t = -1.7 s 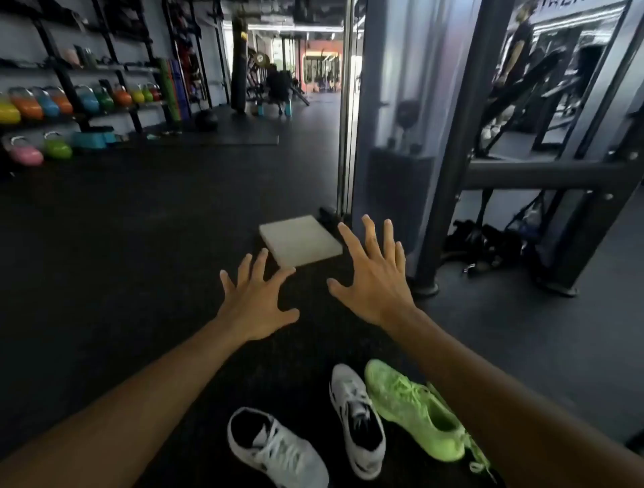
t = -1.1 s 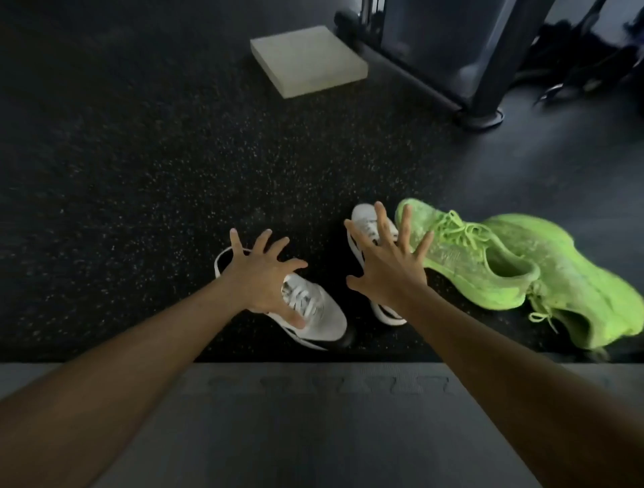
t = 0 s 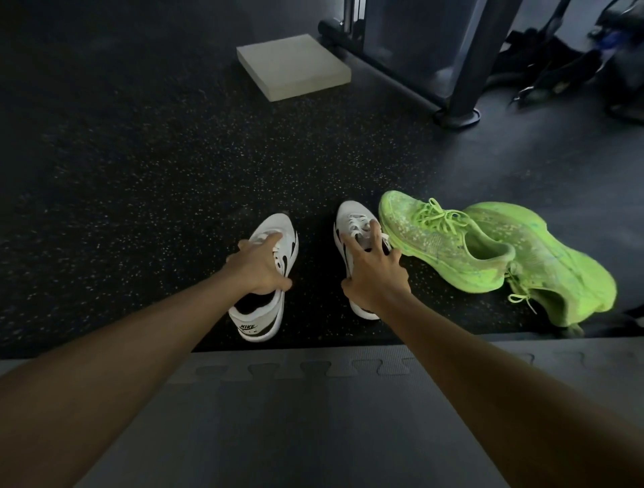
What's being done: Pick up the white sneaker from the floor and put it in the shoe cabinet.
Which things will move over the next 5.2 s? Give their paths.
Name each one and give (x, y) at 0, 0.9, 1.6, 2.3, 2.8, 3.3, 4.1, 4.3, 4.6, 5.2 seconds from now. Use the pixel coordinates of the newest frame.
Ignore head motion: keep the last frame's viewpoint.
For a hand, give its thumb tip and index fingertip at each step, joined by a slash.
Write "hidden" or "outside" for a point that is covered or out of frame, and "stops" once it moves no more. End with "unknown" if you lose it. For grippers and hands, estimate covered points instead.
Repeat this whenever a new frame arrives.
white sneaker with black trim: (266, 277) (303, 260) (251, 126) hidden hidden hidden hidden hidden hidden hidden
white sneaker with black trim: (360, 257) (351, 260) (401, 153) hidden hidden hidden hidden hidden hidden hidden
left hand: (292, 286)/(276, 232) (334, 269)/(311, 223) (286, 183)/(255, 116) unknown
right hand: (346, 282)/(344, 233) (329, 281)/(332, 239) (374, 211)/(380, 145) unknown

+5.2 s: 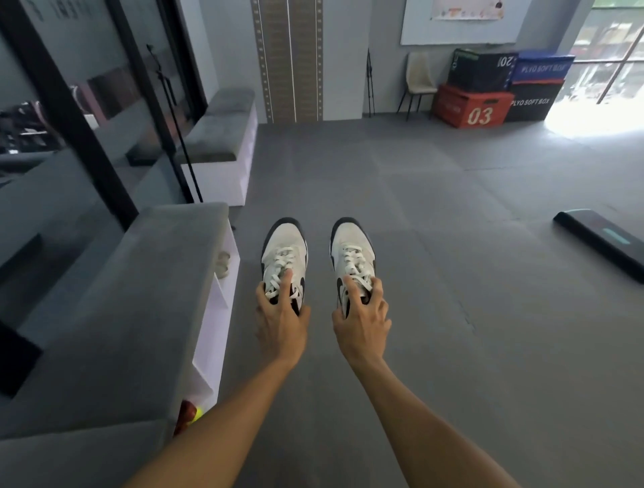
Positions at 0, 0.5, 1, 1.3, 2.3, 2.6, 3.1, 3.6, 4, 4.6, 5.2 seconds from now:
white sneaker with black trim: (284, 274) (301, 169) (293, 131) (298, 110) (298, 84) (292, 82) (272, 92) (267, 112) (259, 129) (247, 175) (230, 184)
white sneaker with black trim: (353, 272) (341, 169) (323, 130) (324, 111) (317, 81) (310, 77) (282, 84) (270, 106) (260, 123) (246, 168) (232, 180)
left hand: (307, 298)/(288, 266) (314, 195)/(300, 173) (303, 147)/(294, 134) (305, 126)/(297, 115) (304, 95)/(298, 88) (298, 90)/(291, 85) (275, 95)/(267, 94) (269, 114)/(259, 116) (259, 130)/(251, 134) (247, 175)/(241, 178) (229, 182)/(223, 186)
right hand: (340, 303)/(347, 272) (335, 194)/(341, 174) (318, 146)/(323, 132) (319, 126)/(324, 114) (315, 92)/(317, 84) (308, 85)/(308, 78) (283, 88)/(279, 84) (271, 109)/(264, 109) (260, 126)/(253, 127) (248, 172)/(241, 170) (233, 181)/(226, 179)

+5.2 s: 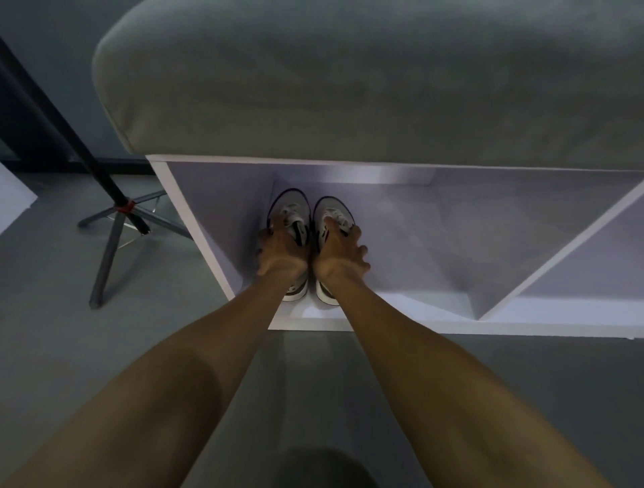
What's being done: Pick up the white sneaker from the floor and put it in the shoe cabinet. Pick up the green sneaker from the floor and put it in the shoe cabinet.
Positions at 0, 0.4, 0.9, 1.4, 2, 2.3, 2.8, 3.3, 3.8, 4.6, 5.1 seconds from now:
white sneaker with black trim: (288, 241) (285, 243) (282, 243) (283, 244) (272, 243) (272, 243) (272, 243) hidden hidden hidden hidden
white sneaker with black trim: (333, 247) (327, 245) (323, 243) (323, 244) (314, 243) (314, 243) (314, 243) hidden hidden hidden hidden
left hand: (314, 234)/(279, 218) (304, 235)/(277, 219) (303, 235)/(275, 212) (302, 236)/(280, 215) (305, 268)/(279, 242) (230, 297)/(205, 269) unknown
right hand: (323, 252)/(330, 219) (313, 248)/(320, 220) (306, 249)/(318, 216) (300, 250)/(317, 215) (299, 298)/(320, 246) (259, 337)/(278, 280) unknown

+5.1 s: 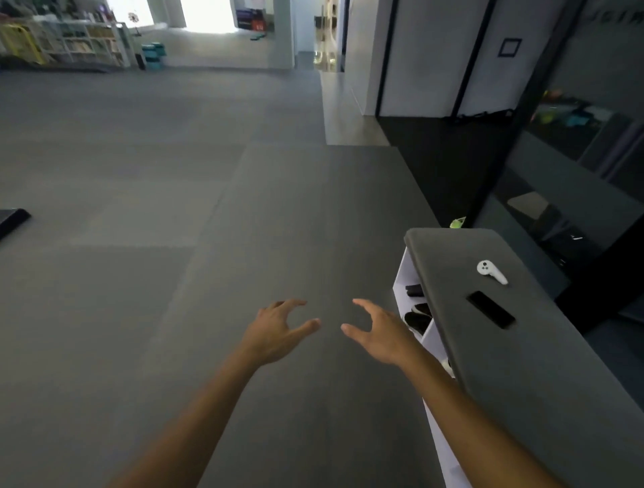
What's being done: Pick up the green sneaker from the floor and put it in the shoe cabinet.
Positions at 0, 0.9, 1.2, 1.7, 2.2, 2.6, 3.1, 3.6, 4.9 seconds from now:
left hand: (321, 321)/(307, 301) (348, 144)/(340, 146) (376, 122)/(374, 121) (425, 105)/(425, 109) (464, 111)/(468, 118) (475, 143)/(479, 146) (457, 216)/(464, 214) (454, 224)/(456, 222) (452, 223)/(460, 221)
right hand: (343, 325)/(354, 297) (363, 144)/(368, 140) (384, 122)/(393, 121) (429, 111)/(439, 112) (464, 115)/(475, 116) (477, 145)/(488, 148) (457, 219)/(466, 216) (458, 232)/(466, 228) (452, 224)/(462, 223)

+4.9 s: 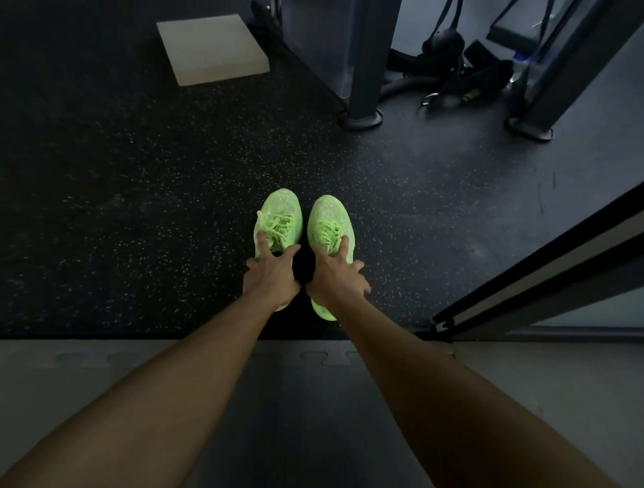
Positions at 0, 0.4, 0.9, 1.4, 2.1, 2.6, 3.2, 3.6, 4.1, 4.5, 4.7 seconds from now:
neon green sneaker: (278, 244) (277, 245) (263, 186) (258, 179) hidden hidden hidden hidden hidden hidden hidden
neon green sneaker: (330, 254) (331, 252) (338, 194) (327, 186) hidden hidden hidden hidden hidden hidden hidden
left hand: (300, 283)/(297, 246) (301, 278)/(295, 243) (287, 248)/(282, 205) (277, 249)/(272, 199) unknown
right hand: (310, 284)/(317, 243) (310, 279)/(320, 240) (321, 249)/(327, 199) (310, 247)/(318, 195) unknown

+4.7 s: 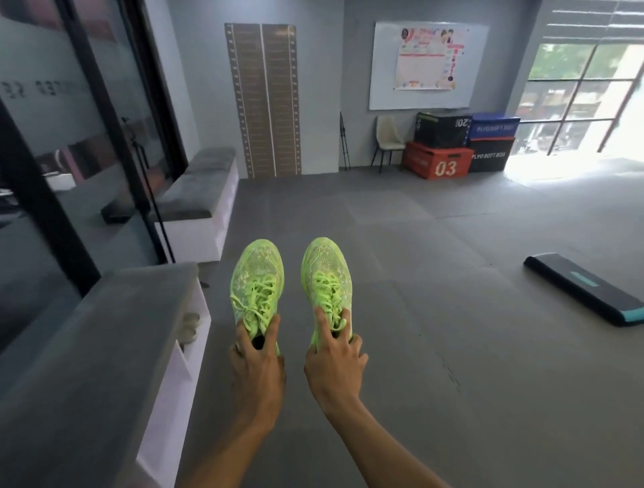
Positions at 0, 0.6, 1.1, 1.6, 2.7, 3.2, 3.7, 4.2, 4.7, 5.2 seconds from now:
neon green sneaker: (258, 299) (267, 208) (256, 172) (255, 154) (251, 148) (243, 173) (236, 192) (221, 224) (208, 235) (206, 235)
neon green sneaker: (327, 295) (299, 201) (280, 169) (275, 154) (264, 142) (251, 163) (238, 183) (225, 218) (212, 230) (209, 230)
left hand: (279, 361)/(273, 317) (283, 233)/(275, 213) (265, 189)/(262, 174) (264, 168)/(259, 157) (259, 154)/(255, 149) (250, 170)/(242, 172) (240, 189)/(232, 193) (226, 222)/(220, 224) (212, 233)/(206, 233) (211, 233)/(206, 234)
right hand: (318, 347)/(322, 305) (296, 224)/(296, 204) (275, 185)/(277, 170) (273, 167)/(273, 156) (266, 149)/(263, 144) (252, 163)/(247, 164) (241, 182)/(237, 185) (228, 219)/(223, 219) (212, 230)/(208, 230) (210, 232)/(205, 232)

